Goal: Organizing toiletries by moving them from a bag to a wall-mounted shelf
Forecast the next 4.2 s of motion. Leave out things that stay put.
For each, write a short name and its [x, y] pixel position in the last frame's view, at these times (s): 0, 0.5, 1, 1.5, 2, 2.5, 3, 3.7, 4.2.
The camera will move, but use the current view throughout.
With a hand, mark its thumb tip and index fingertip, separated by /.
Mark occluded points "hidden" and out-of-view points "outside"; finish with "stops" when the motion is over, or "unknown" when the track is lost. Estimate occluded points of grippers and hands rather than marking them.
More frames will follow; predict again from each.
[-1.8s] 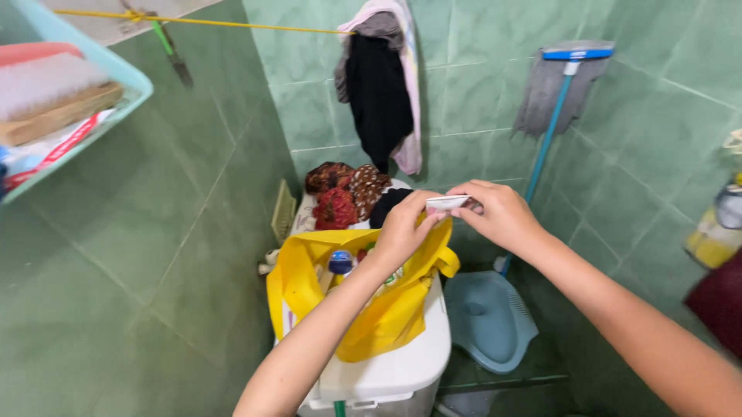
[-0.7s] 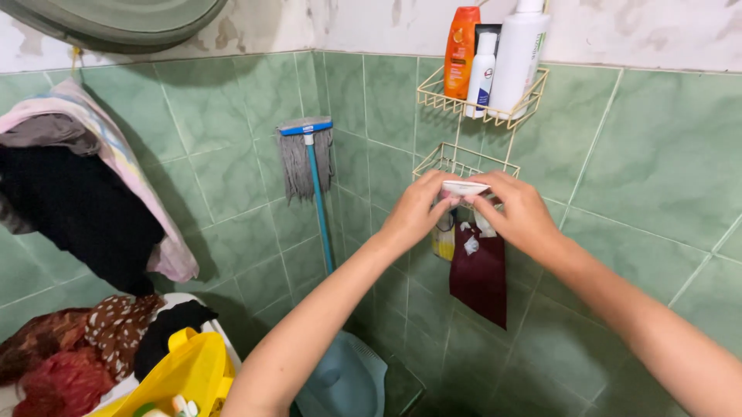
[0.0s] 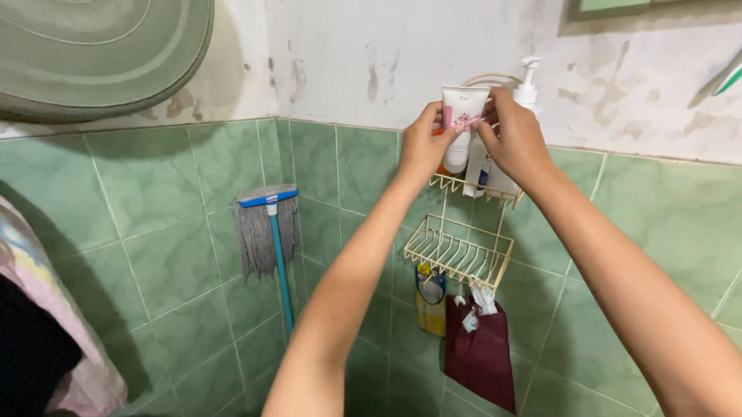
left hand: [462, 127]/[452, 107] [461, 130]/[458, 116] [464, 148]/[457, 138] [457, 150]/[453, 140] [451, 144]/[451, 130] [461, 152]/[458, 131] [470, 219]/[460, 198] [423, 332]/[414, 304] outside
right hand: [477, 122]/[486, 103] [473, 112]/[468, 95] [475, 108]/[476, 102] [478, 106]/[477, 105] [482, 107]/[484, 105] [504, 132]/[509, 136] [493, 204]/[497, 203] [422, 315]/[422, 309] outside

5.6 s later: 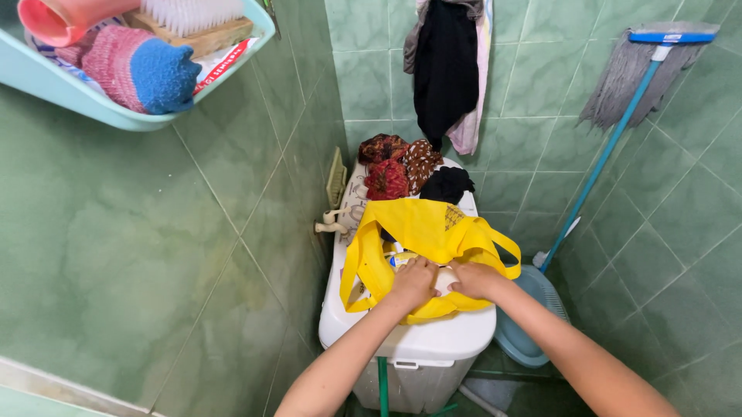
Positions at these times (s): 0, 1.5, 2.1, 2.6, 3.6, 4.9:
small yellow baby shampoo bottle: hidden [446, 254] [571, 243] outside outside outside
left hand: [439, 294]/[435, 270] [442, 259]/[446, 238] [567, 253]/[585, 222] outside outside outside
right hand: [448, 287]/[449, 266] [453, 266]/[447, 231] [558, 257]/[565, 236] outside outside outside

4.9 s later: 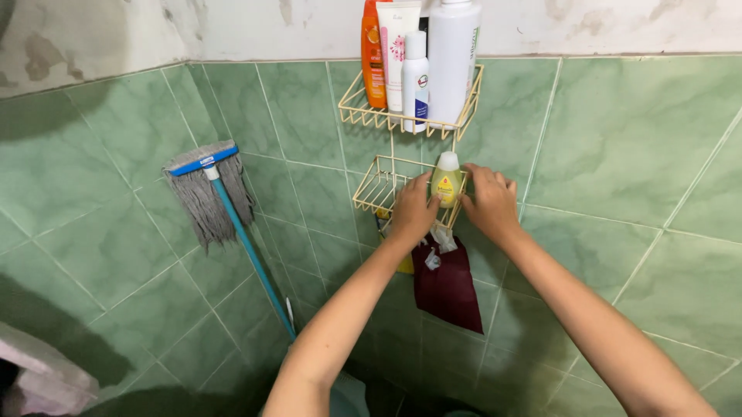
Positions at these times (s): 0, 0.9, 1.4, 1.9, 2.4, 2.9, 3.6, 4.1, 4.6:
small yellow baby shampoo bottle: [446, 183] [465, 194] stops
left hand: [438, 194]/[432, 171] [421, 279]/[415, 260] [325, 344]/[317, 334] outside outside outside outside outside outside
right hand: [461, 201]/[466, 167] [427, 269]/[419, 257] [332, 336]/[318, 332] outside outside outside outside outside outside

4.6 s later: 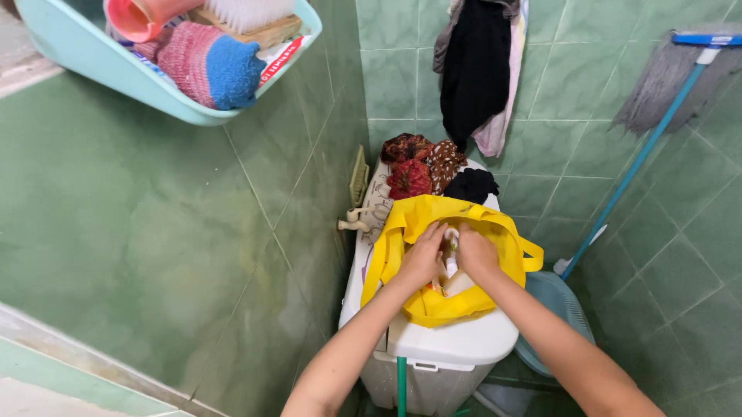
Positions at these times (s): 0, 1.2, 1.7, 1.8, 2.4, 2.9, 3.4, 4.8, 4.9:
white and green Acnes tube: [450, 247] outside outside outside outside outside outside outside outside
left hand: [439, 253]/[446, 222] [735, 205]/[734, 193] outside outside outside outside outside outside outside
right hand: [463, 245]/[464, 236] outside outside outside outside outside outside outside outside

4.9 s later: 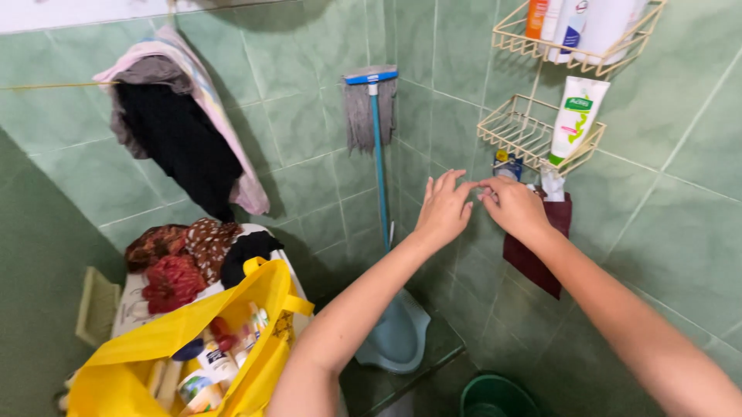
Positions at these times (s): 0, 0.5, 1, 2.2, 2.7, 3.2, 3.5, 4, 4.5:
white Pantene bottle with gold cap: [217, 359] hidden hidden hidden hidden [222, 352] [240, 323] [368, 215] [502, 79]
left hand: [469, 206]/[477, 186] [340, 221]/[344, 209] [204, 351]/[216, 339] [234, 376]/[229, 359] [222, 374]/[221, 350] [231, 361]/[227, 331] [255, 330]/[241, 302] [368, 234]/[359, 194] [491, 110]/[496, 63]
right hand: [485, 198]/[480, 187] [361, 206]/[347, 196] [226, 334]/[222, 336] [239, 397]/[235, 368] [235, 381]/[227, 355] [233, 339]/[239, 328] [249, 303]/[251, 294] [368, 231]/[365, 191] [492, 103]/[504, 61]

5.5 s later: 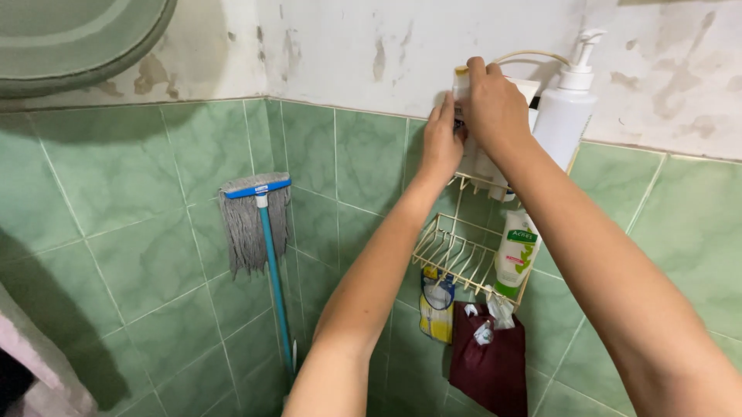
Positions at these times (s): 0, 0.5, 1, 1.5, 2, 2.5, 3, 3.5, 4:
white Pantene bottle with gold cap: [461, 98] [463, 120] [476, 124] [501, 129] [559, 170] [559, 170] hidden hidden hidden
left hand: [459, 128]/[449, 90] [471, 140]/[460, 98] [467, 142]/[459, 102] [472, 161]/[462, 121] [496, 209]/[493, 174] [394, 337]/[399, 297] outside outside outside
right hand: [474, 97]/[476, 77] [488, 101]/[485, 77] [504, 103]/[490, 66] [507, 109]/[505, 85] [523, 193]/[538, 202] [416, 298]/[424, 300] outside outside outside

